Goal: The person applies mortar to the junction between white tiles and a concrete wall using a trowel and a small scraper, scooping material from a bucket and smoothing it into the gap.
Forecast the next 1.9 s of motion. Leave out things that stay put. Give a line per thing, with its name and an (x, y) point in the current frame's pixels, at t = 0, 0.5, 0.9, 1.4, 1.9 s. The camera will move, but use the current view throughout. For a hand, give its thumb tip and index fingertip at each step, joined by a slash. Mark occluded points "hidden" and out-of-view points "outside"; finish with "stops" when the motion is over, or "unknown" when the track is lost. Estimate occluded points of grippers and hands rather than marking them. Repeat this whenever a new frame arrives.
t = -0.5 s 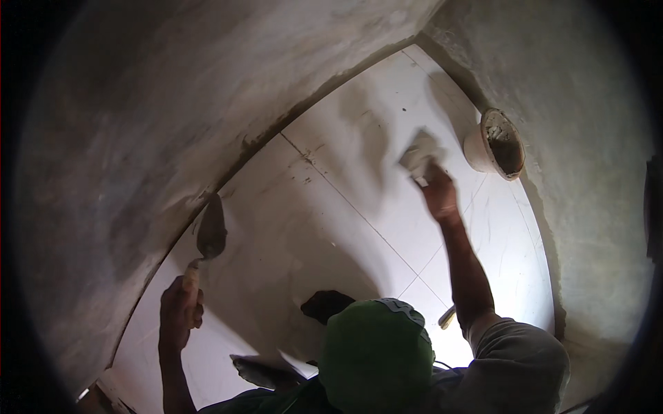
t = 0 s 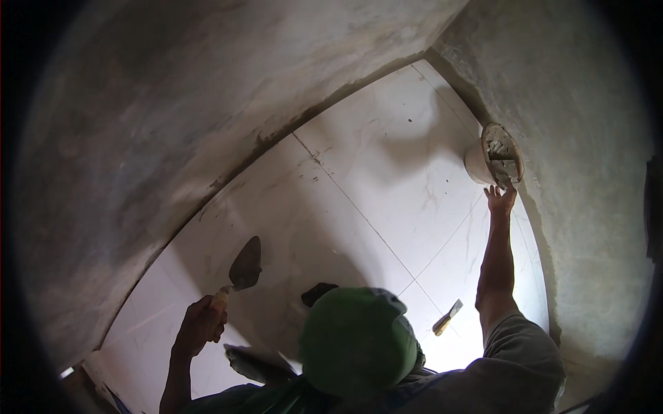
pointed trowel with wooden handle: (238, 275) (214, 281) (210, 254) (218, 233) (213, 243)
small flat mortar-covered scraper: (502, 172) (500, 177) (428, 220) (367, 293) (343, 342)
small mortar bucket: (495, 157) (486, 170) (390, 207) (345, 257) (279, 309)
left hand: (221, 301)/(227, 304) (200, 311)/(209, 317) (201, 286)/(206, 290) (198, 260)/(203, 264) (199, 280)/(212, 272)
right hand: (504, 181)/(507, 177) (494, 181)/(512, 171) (431, 230)/(453, 204) (374, 308)/(371, 291) (353, 355)/(356, 348)

